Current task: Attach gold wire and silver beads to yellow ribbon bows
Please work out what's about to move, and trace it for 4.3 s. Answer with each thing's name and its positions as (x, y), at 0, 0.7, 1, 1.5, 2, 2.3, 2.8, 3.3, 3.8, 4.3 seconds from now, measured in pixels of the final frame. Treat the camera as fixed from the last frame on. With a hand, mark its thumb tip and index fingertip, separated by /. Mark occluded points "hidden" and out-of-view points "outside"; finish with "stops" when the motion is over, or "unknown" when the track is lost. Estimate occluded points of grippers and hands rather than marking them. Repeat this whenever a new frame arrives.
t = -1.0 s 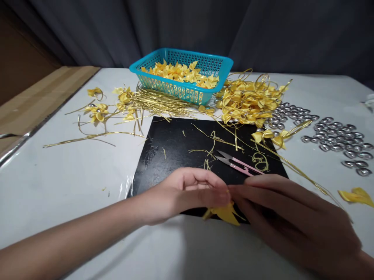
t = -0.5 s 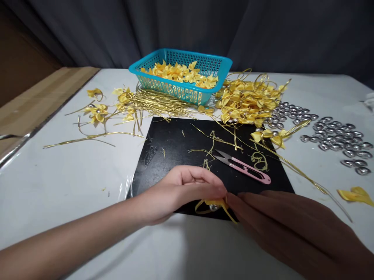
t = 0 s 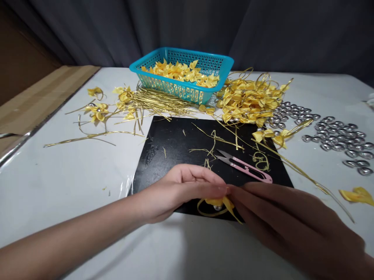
yellow ribbon bow with gold wire and silver bead: (219, 204) (219, 201) (220, 207) (221, 221) (222, 222) (223, 219) (224, 209) (225, 209) (225, 203) (224, 199)
left hand: (231, 188)/(227, 193) (229, 186)/(226, 191) (228, 192)/(229, 198) (229, 210)/(232, 211) (229, 210)/(234, 212) (230, 209)/(235, 210) (230, 198)/(232, 198) (231, 197)/(234, 196) (231, 190)/(233, 193) (228, 184)/(231, 189)
right hand: (247, 207)/(225, 200) (246, 185)/(234, 182) (236, 175)/(229, 175) (234, 207)/(233, 212) (234, 213)/(236, 215) (233, 211)/(236, 213) (231, 199)/(237, 202) (237, 197)/(236, 200) (229, 195)/(237, 200) (230, 192)/(235, 193)

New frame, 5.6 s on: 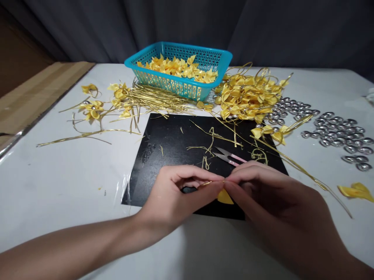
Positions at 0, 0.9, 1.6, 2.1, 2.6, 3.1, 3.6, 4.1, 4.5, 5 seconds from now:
yellow ribbon bow with gold wire and silver bead: (224, 194) (223, 191) (222, 193) (221, 191) (220, 190) (219, 189) (218, 187) (220, 192) (219, 186) (216, 177)
left hand: (225, 185)/(225, 185) (223, 182)/(222, 183) (222, 183)/(222, 183) (220, 181)/(218, 183) (220, 180)/(214, 182) (220, 179)/(220, 175) (218, 179)/(221, 181) (219, 177)/(216, 186) (212, 183)/(218, 185) (219, 183)/(217, 178)
right hand: (225, 182)/(227, 194) (223, 182)/(226, 191) (222, 180)/(223, 189) (223, 179)/(224, 188) (220, 180)/(221, 188) (220, 179)/(222, 188) (223, 175)/(223, 184) (219, 179)/(220, 188) (219, 178)/(222, 185) (219, 178)/(222, 185)

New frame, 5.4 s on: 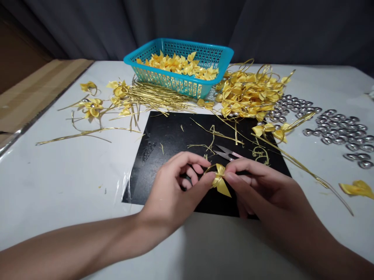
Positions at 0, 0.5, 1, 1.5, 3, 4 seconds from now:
yellow ribbon bow with gold wire and silver bead: (220, 179) (221, 180) (217, 180) (217, 190) (223, 190) (216, 177)
left hand: (216, 175)/(213, 175) (219, 179)/(221, 180) (214, 178)/(216, 183) (219, 176)/(214, 186) (223, 184)/(216, 178) (215, 178)/(206, 173)
right hand: (222, 176)/(223, 182) (221, 179)/(221, 185) (219, 178)/(220, 183) (214, 183)/(211, 186) (232, 177)/(233, 184) (236, 180)/(236, 188)

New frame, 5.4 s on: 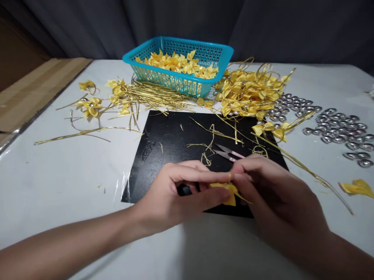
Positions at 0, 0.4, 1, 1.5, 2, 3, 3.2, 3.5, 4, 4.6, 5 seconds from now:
yellow ribbon bow with gold wire and silver bead: (227, 191) (228, 194) (218, 195) (219, 199) (217, 197) (218, 200) (216, 199) (211, 194) (221, 195) (224, 190) (215, 190)
left hand: (227, 193)/(237, 174) (228, 193)/(240, 178) (223, 192)/(228, 191) (223, 194)/(223, 184) (227, 205)/(232, 195) (227, 195)/(223, 191) (227, 196)/(231, 181) (219, 194)/(227, 195) (224, 194)/(236, 185) (220, 187)/(235, 185) (220, 182)/(219, 186)
right hand: (234, 175)/(235, 186) (239, 180)/(239, 187) (236, 170)/(235, 180) (231, 175)/(232, 184) (234, 175)/(234, 186) (241, 181)/(241, 189) (243, 179)/(239, 185) (237, 179)/(234, 185) (235, 182)/(232, 187) (224, 174)/(226, 183) (218, 177)/(219, 185)

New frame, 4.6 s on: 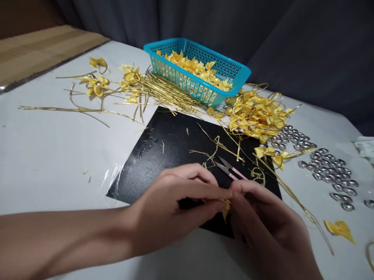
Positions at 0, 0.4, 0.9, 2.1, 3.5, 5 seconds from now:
yellow ribbon bow with gold wire and silver bead: (226, 207) (216, 205) (215, 206) (218, 213) (213, 210) (217, 204)
left hand: (224, 203)/(239, 205) (223, 197)/(220, 201) (225, 204)/(213, 195) (226, 217)/(216, 194) (218, 202)/(198, 189) (231, 190)/(203, 184)
right hand: (229, 190)/(227, 200) (222, 192)/(220, 200) (220, 194)/(219, 197) (227, 203)/(223, 204) (227, 202)/(223, 201) (228, 195)/(223, 204)

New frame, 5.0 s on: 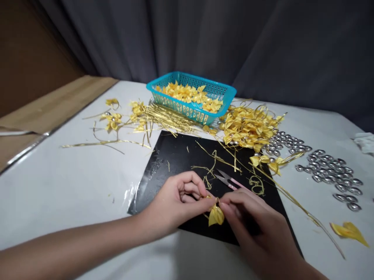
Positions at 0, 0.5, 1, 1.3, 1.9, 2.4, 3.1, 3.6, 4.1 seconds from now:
yellow ribbon bow with gold wire and silver bead: (215, 212) (215, 222) (215, 219) (218, 217) (220, 223) (222, 226) (224, 216) (228, 223) (227, 228)
left hand: (223, 200)/(202, 196) (236, 217)/(207, 196) (228, 209)/(212, 197) (224, 204)/(209, 192) (227, 210)/(211, 197) (228, 213)/(223, 205) (224, 211)/(230, 211) (224, 218)/(236, 209) (227, 220)/(224, 221)
right hand: (225, 204)/(221, 212) (227, 202)/(222, 209) (226, 209)/(222, 215) (231, 217)/(226, 224) (236, 201)/(229, 197) (235, 205)/(228, 209) (236, 205)/(225, 206) (243, 217)/(232, 212) (239, 220)/(221, 213)

